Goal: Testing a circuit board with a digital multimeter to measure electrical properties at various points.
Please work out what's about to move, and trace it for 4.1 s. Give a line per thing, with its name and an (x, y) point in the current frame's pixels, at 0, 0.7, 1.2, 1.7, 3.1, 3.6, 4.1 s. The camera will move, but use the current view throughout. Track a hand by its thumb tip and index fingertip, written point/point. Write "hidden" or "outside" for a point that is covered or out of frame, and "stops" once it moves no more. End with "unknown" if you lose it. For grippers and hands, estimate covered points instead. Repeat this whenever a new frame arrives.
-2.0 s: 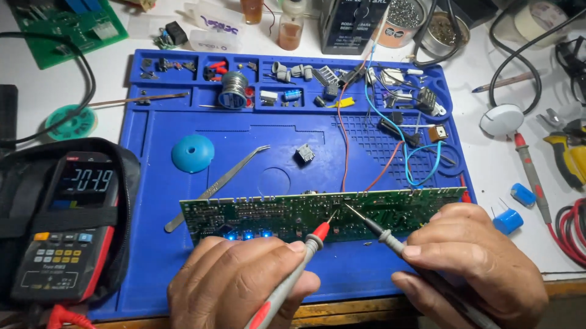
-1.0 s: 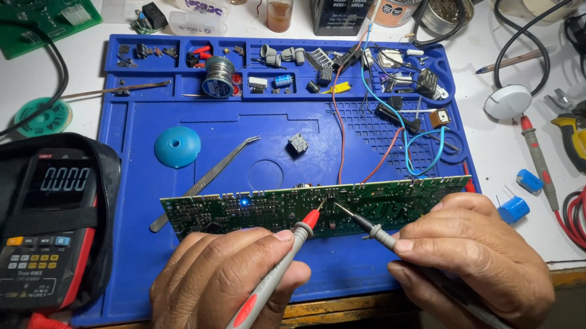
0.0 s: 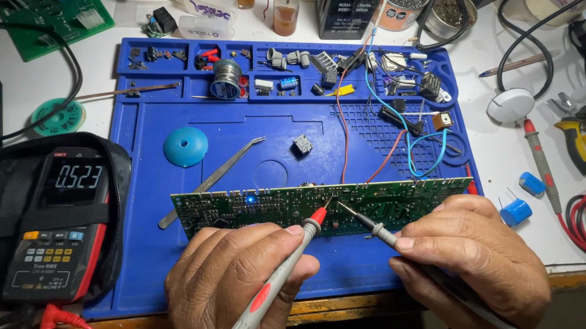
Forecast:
red-tipped multimeter probe: (280, 272) (291, 275) (303, 264) (283, 287) (302, 277) (306, 278) (300, 282)
black-tipped multimeter probe: (423, 267) hidden hidden (408, 234) hidden hidden (418, 214)
long green circuit board: (322, 210) (312, 228) (313, 219) (337, 214) (309, 228) (310, 230) (347, 201)
left hand: (314, 256)/(297, 230) (318, 264)/(302, 233) (329, 252)/(307, 226) (314, 266)/(297, 241) (329, 259)/(306, 239) (333, 257)/(306, 238) (329, 264)/(304, 243)

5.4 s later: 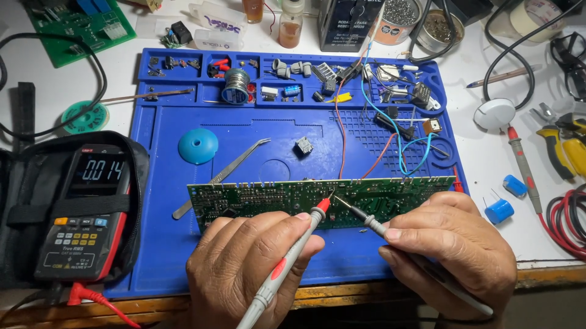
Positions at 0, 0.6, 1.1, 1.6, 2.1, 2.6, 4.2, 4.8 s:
red-tipped multimeter probe: (287, 262) (291, 262) (306, 252) (292, 260) (281, 259) (281, 259) (305, 251) (260, 259)
black-tipped multimeter probe: (412, 253) (395, 239) (401, 243) (409, 248) (416, 247) (415, 246) (414, 205) (416, 250)
long green circuit board: (322, 205) (331, 207) (321, 208) (328, 202) (325, 200) (324, 201) (350, 191) (328, 199)
left hand: (318, 244)/(306, 220) (323, 246)/(307, 223) (333, 235)/(308, 220) (322, 242)/(309, 220) (313, 240)/(300, 217) (313, 239)/(303, 218) (333, 236)/(307, 219) (293, 247)/(283, 222)

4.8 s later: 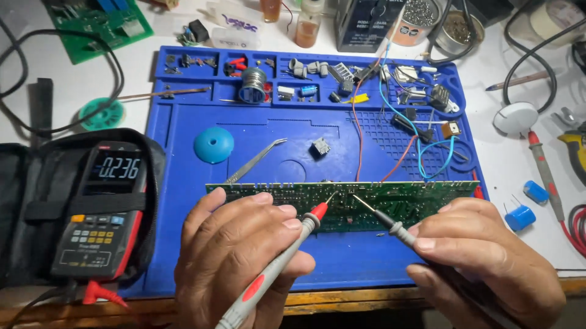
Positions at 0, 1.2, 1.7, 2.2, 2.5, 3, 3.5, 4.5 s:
red-tipped multimeter probe: (273, 270) (294, 263) (313, 254) (306, 259) (250, 272) (265, 261) stops
black-tipped multimeter probe: (434, 261) (416, 250) (415, 232) (415, 219) (427, 254) (413, 246) (416, 249) (411, 258)
long green circuit board: (342, 207) (340, 207) (330, 212) (352, 204) (343, 205) (340, 200) (343, 202) (344, 205)
left hand: (308, 257)/(296, 230) (330, 247)/(311, 227) (340, 244)/(313, 229) (336, 247)/(315, 225) (285, 264)/(277, 238) (298, 258)/(282, 232) (288, 273)/(263, 241) (264, 279)/(265, 256)
right hand: (406, 269)/(418, 246) (396, 257)/(405, 237) unknown

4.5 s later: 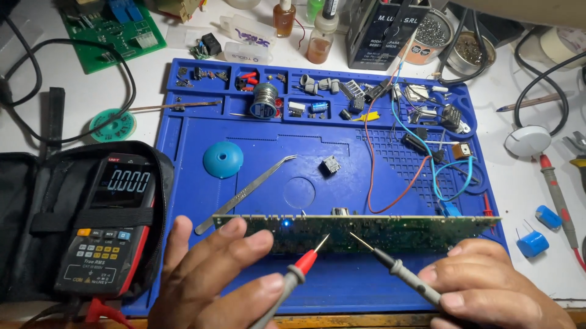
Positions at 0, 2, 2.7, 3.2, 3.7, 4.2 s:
red-tipped multimeter probe: (280, 294) (281, 289) (281, 284) (229, 302) (264, 295) (281, 283)
black-tipped multimeter probe: (425, 291) (420, 251) (418, 273) (395, 302) (387, 293) (414, 269)
long green circuit board: (357, 234) (362, 231) (355, 229) (361, 253) (360, 247) (353, 227)
left hand: (275, 313)/(277, 289) (322, 281)/(312, 248) (311, 285)/(302, 251) (183, 309)/(193, 280) (229, 287)/(225, 271) (303, 292)/(289, 261)
right hand: (436, 324)/(455, 302) (423, 271)/(432, 251) (420, 299)/(430, 274) (441, 324)/(426, 314) (421, 304)/(414, 301) (422, 301)/(434, 269)

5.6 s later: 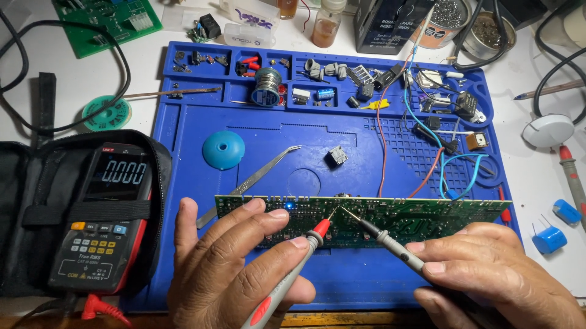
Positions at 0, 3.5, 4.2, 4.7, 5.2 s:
red-tipped multimeter probe: (282, 283) (288, 284) (287, 285) (287, 291) (216, 217)
black-tipped multimeter probe: (421, 267) hidden hidden hidden (448, 254)
long green circuit board: (361, 222) (340, 231) (340, 232) (347, 238) (370, 221)
left hand: (317, 276)/(302, 250) (324, 284)/(302, 250) (325, 282)/(302, 250) (324, 280)/(297, 256) (265, 233)/(243, 196)

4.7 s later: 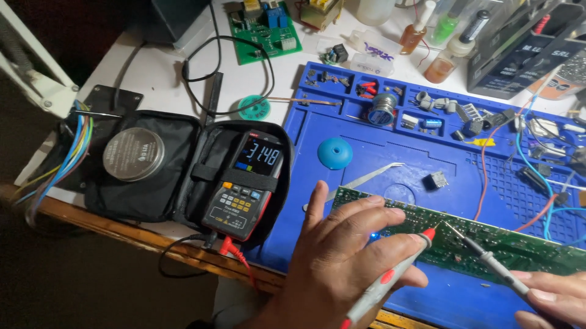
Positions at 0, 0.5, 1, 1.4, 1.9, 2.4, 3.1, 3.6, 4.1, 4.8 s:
red-tipped multimeter probe: (391, 274) (329, 203) (325, 197) (328, 197) (329, 197) (328, 197) (329, 202) (295, 236) (307, 235) (347, 276)
black-tipped multimeter probe: hidden (541, 297) (537, 295) (536, 292) (535, 291) (536, 291) (536, 295) (576, 292) outside outside
left hand: (422, 277)/(414, 245) (361, 229)/(362, 190) (348, 223)/(355, 181) (351, 226)/(357, 180) (351, 226)/(357, 181) (351, 227)/(357, 181) (355, 223)/(355, 180) (317, 250)/(322, 188) (310, 260)/(324, 209) (354, 308)/(351, 247)

